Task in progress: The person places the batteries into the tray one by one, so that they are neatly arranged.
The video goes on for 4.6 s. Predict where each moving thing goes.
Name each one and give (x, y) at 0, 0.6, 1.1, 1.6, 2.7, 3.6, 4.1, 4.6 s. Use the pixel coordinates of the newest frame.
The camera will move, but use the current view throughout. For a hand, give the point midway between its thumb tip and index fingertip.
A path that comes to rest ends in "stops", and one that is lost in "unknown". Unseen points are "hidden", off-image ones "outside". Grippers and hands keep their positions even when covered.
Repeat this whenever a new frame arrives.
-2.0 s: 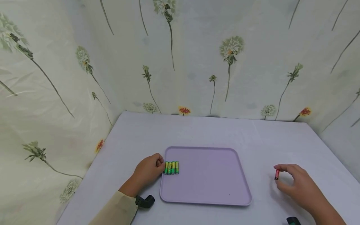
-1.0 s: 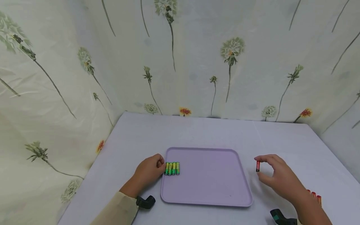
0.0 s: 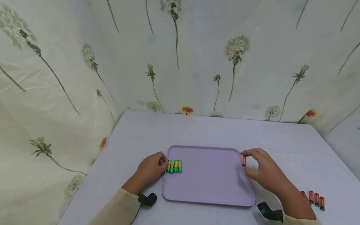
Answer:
red and black battery: (244, 161) (235, 156) (224, 151) (213, 149) (193, 152) (188, 165) (185, 165) (183, 165)
right hand: (247, 159) (238, 154) (228, 150) (218, 148) (198, 151) (195, 164) (192, 165) (189, 164)

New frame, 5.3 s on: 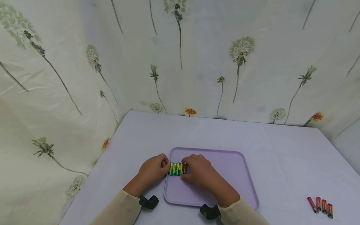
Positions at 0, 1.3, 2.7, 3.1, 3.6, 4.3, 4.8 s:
right hand: (189, 168) (199, 159) (236, 153) (252, 157) (270, 163) (299, 183) (311, 193)

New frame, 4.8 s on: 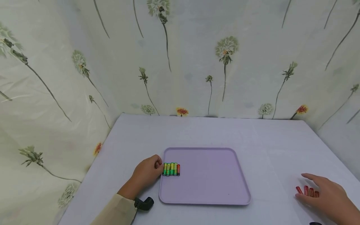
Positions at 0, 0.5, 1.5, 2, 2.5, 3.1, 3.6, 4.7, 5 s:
red and orange battery: (307, 191) (307, 191) (305, 193) (305, 192) (306, 191) (307, 188) (301, 181) (282, 162) (273, 159)
right hand: (299, 183) (302, 187) (303, 190) (301, 188) (301, 189) (302, 186) (298, 177) (281, 160) (272, 157)

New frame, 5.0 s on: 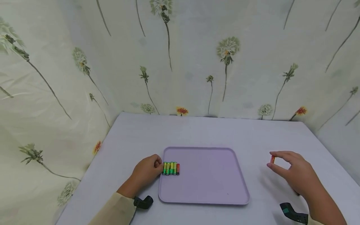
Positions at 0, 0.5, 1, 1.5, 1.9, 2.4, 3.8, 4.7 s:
red and orange battery: (272, 159) (257, 156) (246, 153) (237, 149) (231, 146) (225, 146) (200, 154) (189, 162)
right hand: (271, 158) (255, 154) (246, 152) (238, 147) (232, 145) (227, 145) (203, 153) (192, 161)

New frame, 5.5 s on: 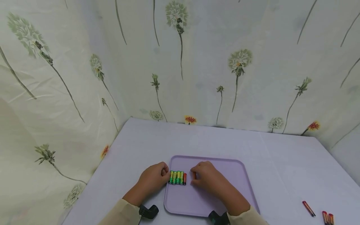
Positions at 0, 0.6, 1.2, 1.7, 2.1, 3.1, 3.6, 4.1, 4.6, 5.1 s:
red and orange battery: (195, 176) (191, 177) (188, 177) stops
right hand: (200, 178) (195, 178) (192, 178) (190, 177) (191, 177) (207, 164) (226, 160) (255, 169) (284, 182) (302, 197)

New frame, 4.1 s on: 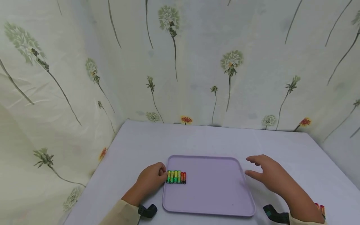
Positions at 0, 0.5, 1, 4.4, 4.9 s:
right hand: (250, 165) (277, 177) (295, 190) unknown

